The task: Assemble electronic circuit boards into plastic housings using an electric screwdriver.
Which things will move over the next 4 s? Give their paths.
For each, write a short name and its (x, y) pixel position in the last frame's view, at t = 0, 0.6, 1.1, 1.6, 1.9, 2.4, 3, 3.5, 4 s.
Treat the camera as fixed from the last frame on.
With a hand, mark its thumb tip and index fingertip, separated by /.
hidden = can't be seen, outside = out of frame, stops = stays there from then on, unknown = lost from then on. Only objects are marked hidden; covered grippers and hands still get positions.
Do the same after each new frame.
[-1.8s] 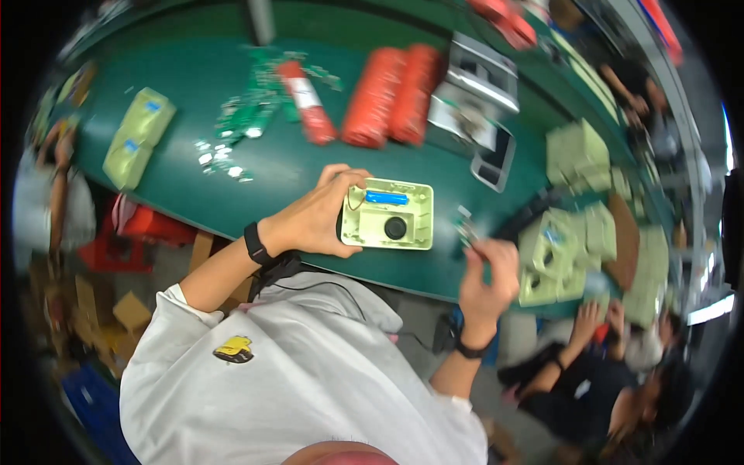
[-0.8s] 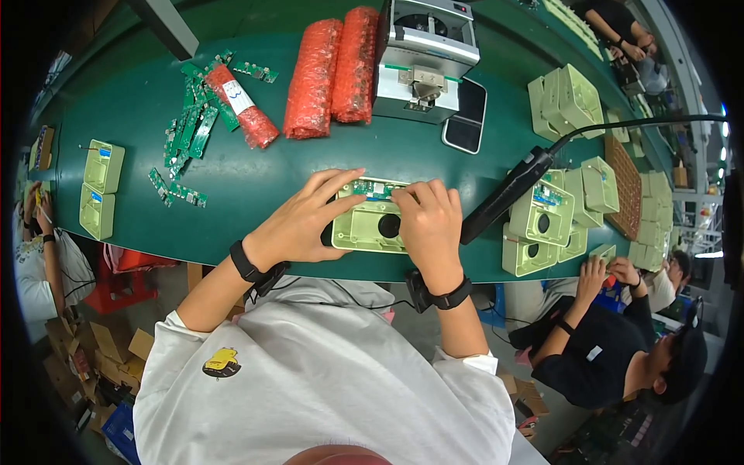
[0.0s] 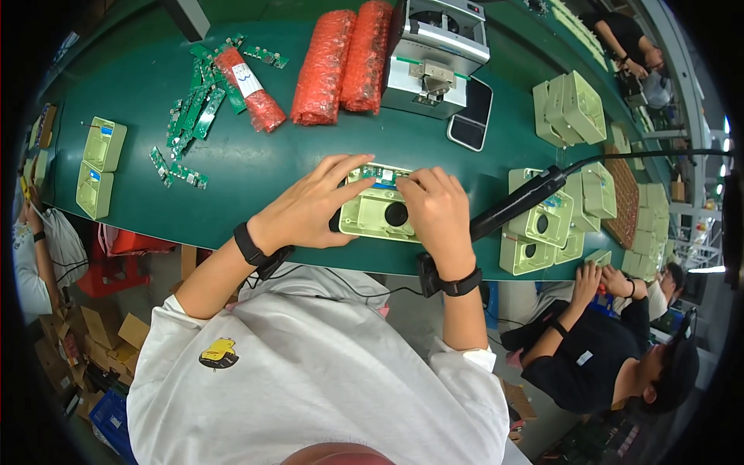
light green plastic housing: (94, 189) (94, 189) (114, 215) (208, 229) (276, 219) (286, 211) (277, 208) stops
light green plastic housing: (103, 144) (103, 144) (103, 144) (103, 144) (103, 144) (103, 144) (103, 144) (119, 183) (181, 216)
green circuit board: (382, 176) (398, 173) stops
green circuit board: (188, 176) (201, 184) (212, 191) (259, 174) (267, 195) (280, 185) (276, 180) stops
green circuit board: (160, 166) (160, 166) (160, 166) (160, 166) (160, 166) (160, 166) (160, 166) (172, 201) (161, 198)
left hand: (345, 232)/(374, 183) (221, 165)/(197, 121) (137, 234)/(103, 215) (212, 260)/(166, 200) (275, 251)/(255, 183) (286, 248)/(271, 192) (182, 179)/(161, 143) (140, 213)/(107, 182) (190, 250)/(152, 202)
right hand: (410, 191)/(405, 185) (310, 179)/(296, 165) (239, 186)/(218, 181) (285, 196)/(283, 190) (290, 199)/(291, 198) (303, 193)/(304, 192) (252, 184)/(247, 172) (186, 181)/(190, 180) (189, 189)/(190, 187)

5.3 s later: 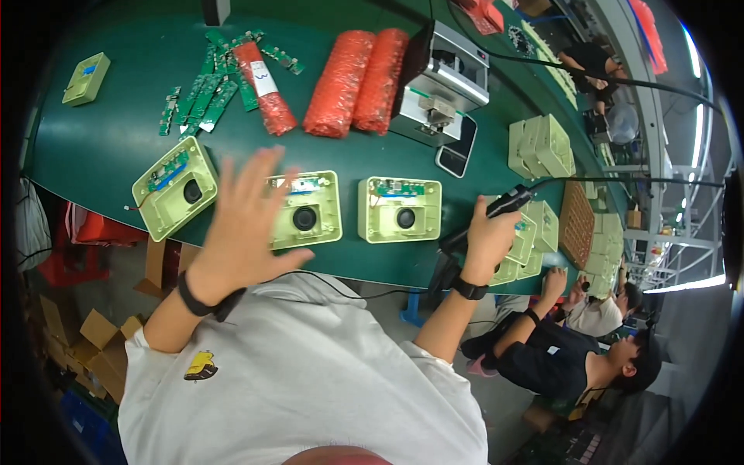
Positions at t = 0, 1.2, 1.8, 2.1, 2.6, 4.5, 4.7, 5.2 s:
light green plastic housing: (400, 209) (403, 192) (406, 190) (406, 192) (403, 192) (411, 197) stops
light green plastic housing: (302, 209) (302, 209) (302, 209) (302, 209) (302, 209) (304, 205) (295, 202) (339, 212)
green circuit board: (400, 188) (401, 174) (408, 173) (409, 177) (405, 175) (414, 178) stops
green circuit board: (300, 185) (300, 185) (300, 185) (300, 185) (300, 185) (299, 181) (292, 179) (343, 187)
black electric screwdriver: (491, 214) (491, 156) (543, 150) (560, 136) (504, 145) (510, 180) (501, 174) (558, 129)
left hand: (293, 248)/(285, 168) (360, 223)/(374, 181) (362, 225)/(377, 177) (361, 222)/(375, 175) (363, 225)/(377, 178) (281, 247)/(296, 185) (269, 241)/(284, 183) (305, 242)/(328, 185)
right hand: (483, 199)/(515, 212) (447, 137)/(463, 134) (539, 128)/(542, 124) (556, 103)/(560, 104) (486, 130)/(498, 127) (491, 162)/(503, 159) (456, 153)/(476, 147) (512, 93)/(524, 97)

